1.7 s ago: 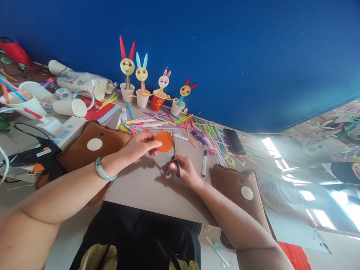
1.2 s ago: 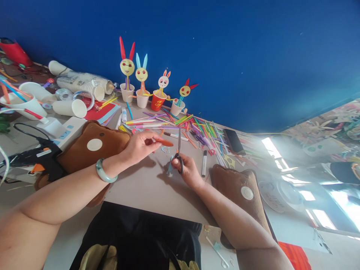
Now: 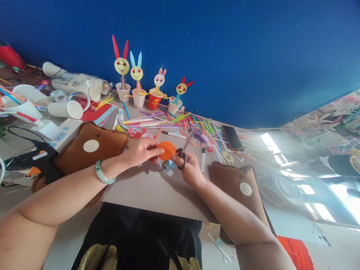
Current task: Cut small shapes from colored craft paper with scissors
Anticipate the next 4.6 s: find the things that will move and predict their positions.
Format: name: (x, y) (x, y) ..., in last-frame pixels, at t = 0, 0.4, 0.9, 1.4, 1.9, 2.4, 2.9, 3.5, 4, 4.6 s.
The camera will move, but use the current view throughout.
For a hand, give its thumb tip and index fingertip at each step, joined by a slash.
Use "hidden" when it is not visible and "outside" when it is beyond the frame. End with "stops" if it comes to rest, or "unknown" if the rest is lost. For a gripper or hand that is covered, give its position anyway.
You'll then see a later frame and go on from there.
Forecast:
orange paper circle: (166, 151) (162, 141) (162, 153) (163, 155) (163, 143) (167, 151) (165, 146) (163, 140) (161, 137) (162, 137)
black-handled scissors: (184, 149) (187, 147) (187, 147) (185, 152) (188, 147) (188, 147) (189, 146) (180, 150) (173, 154) (173, 154)
left hand: (166, 151)/(162, 155) (161, 144)/(159, 146) (153, 148)/(156, 151) (156, 151)/(158, 154) (164, 148)/(163, 145) (161, 135)/(164, 150) (164, 148)/(163, 150) (160, 141)/(159, 141) (160, 140)/(158, 138) (160, 140)/(158, 138)
right hand: (171, 156)/(174, 160) (175, 152)/(175, 158) (174, 151)/(174, 159) (170, 159)/(171, 163) (174, 151)/(172, 153) (174, 152)/(175, 156) (176, 152)/(177, 156) (170, 156)/(171, 162) (166, 161)/(170, 169) (167, 161)/(172, 169)

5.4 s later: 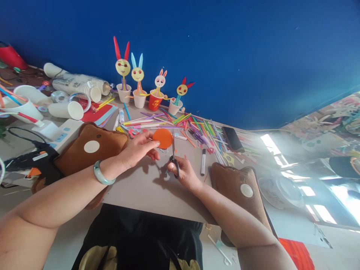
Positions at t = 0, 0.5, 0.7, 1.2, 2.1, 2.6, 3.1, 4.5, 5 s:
orange paper circle: (163, 139) (162, 139) (162, 139) (162, 140) (162, 142) (163, 140) (166, 154) (159, 139) (159, 156)
black-handled scissors: (174, 155) (174, 155) (174, 154) (174, 154) (173, 155) (182, 149) (182, 149) (178, 151) (176, 151)
left hand: (161, 142)/(158, 140) (160, 142)/(158, 140) (161, 142)/(158, 140) (158, 141)/(158, 140) (159, 143)/(157, 142) (160, 144)/(161, 144) (164, 156)/(163, 155) (156, 141)/(154, 138) (156, 154)/(154, 151)
right hand: (167, 163)/(172, 170) (168, 162)/(172, 170) (168, 161)/(173, 170) (169, 162)/(171, 168) (167, 163)/(172, 170) (173, 153)/(175, 163) (170, 156)/(174, 162) (182, 155)/(187, 158) (183, 156)/(185, 155)

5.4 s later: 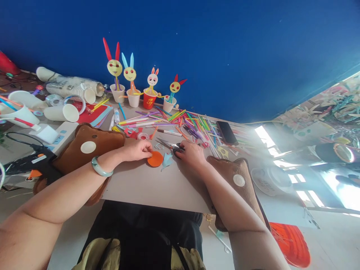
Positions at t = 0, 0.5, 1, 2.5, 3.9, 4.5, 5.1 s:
orange paper circle: (155, 158) (156, 163) (152, 165) (143, 152) stops
black-handled scissors: (172, 147) (172, 147) (171, 147) (169, 150) (147, 166) (148, 163) (181, 149)
small clear tape roll: (143, 137) (143, 137) (143, 137) (143, 137) (145, 135) (145, 144) (143, 144)
left hand: (151, 155)/(148, 155) (152, 157)/(148, 158) (149, 158)/(147, 159) (136, 148)/(134, 150) (144, 136)/(146, 137) (146, 146)/(145, 147) (134, 125)/(139, 124)
right hand: (178, 151)/(180, 148) (174, 150)/(177, 147) (174, 150)/(177, 149) (173, 151)/(175, 151) (150, 173)/(148, 166) (151, 169)/(146, 160) (173, 152)/(174, 150)

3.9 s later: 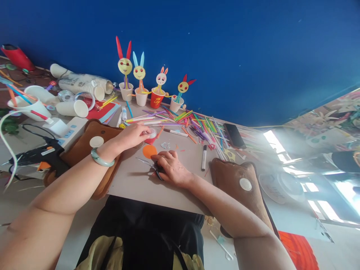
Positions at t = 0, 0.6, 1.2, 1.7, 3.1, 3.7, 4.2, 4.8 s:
black-handled scissors: (152, 165) (153, 162) (188, 149) (189, 139) (175, 146) (170, 152) (171, 152) (177, 147)
small clear tape roll: (151, 133) (151, 142) stops
left hand: (150, 135)/(152, 136) (152, 144)/(151, 145) (141, 123)/(146, 122) (143, 125)/(146, 125) (137, 120)/(143, 118) (139, 122)/(145, 120) (142, 123)/(145, 123) (139, 122)/(144, 117)
right hand: (155, 172)/(153, 165) (156, 168)/(151, 159) (180, 152)/(180, 150) (186, 139)/(188, 142) (175, 150)/(178, 150) (175, 157)/(178, 155) (176, 156)/(179, 155) (179, 152)/(182, 150)

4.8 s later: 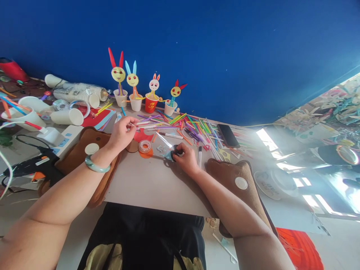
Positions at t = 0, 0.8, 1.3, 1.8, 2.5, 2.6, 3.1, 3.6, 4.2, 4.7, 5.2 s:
black-handled scissors: (173, 149) (172, 149) (172, 149) (173, 148) (175, 147) (177, 146) (172, 149) (172, 149) (175, 146) (170, 161) (161, 171)
small red paper piece: (142, 136) (142, 136) (142, 136) (142, 135) (143, 136) (142, 135) (138, 120) (139, 126) (141, 132) (140, 133) (142, 135)
left hand: (134, 127)/(138, 122) (128, 126)/(131, 114) (132, 135)/(138, 133) (132, 136)/(137, 138) (132, 132)/(138, 133) (133, 131)/(139, 132) (132, 126)/(137, 125) (130, 127)/(138, 124) (130, 128)/(138, 124) (129, 127)/(138, 125) (140, 134)/(145, 137)
right hand: (174, 154)/(177, 152) (175, 154)/(178, 152) (173, 153)/(177, 153) (173, 152)/(178, 154) (172, 152)/(178, 152) (171, 152)/(178, 152) (171, 155)/(177, 154) (170, 155)/(176, 154) (173, 150)/(179, 151) (167, 163)/(172, 163) (171, 175)/(168, 168)

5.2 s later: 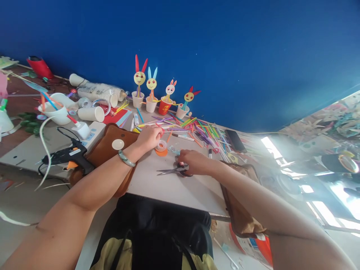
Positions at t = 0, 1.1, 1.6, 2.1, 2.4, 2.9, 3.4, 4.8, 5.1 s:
stack of colored paper sheets: (117, 117) (117, 117) (112, 116) (114, 111) (114, 110) (112, 113) (111, 109) hidden (109, 112)
left hand: (157, 134)/(162, 137) (160, 138)/(163, 130) (161, 138)/(163, 124) (161, 139)/(163, 129) (160, 138)/(161, 132) (161, 139)/(164, 124) (160, 139)/(162, 131) (159, 137)/(160, 133) (159, 138)/(161, 135)
right hand: (184, 174)/(182, 167) (129, 124)/(130, 127) (139, 139)/(137, 132) (123, 113)/(122, 118) (123, 112)/(122, 115) (121, 117)/(119, 119) (124, 113)/(120, 116) unknown

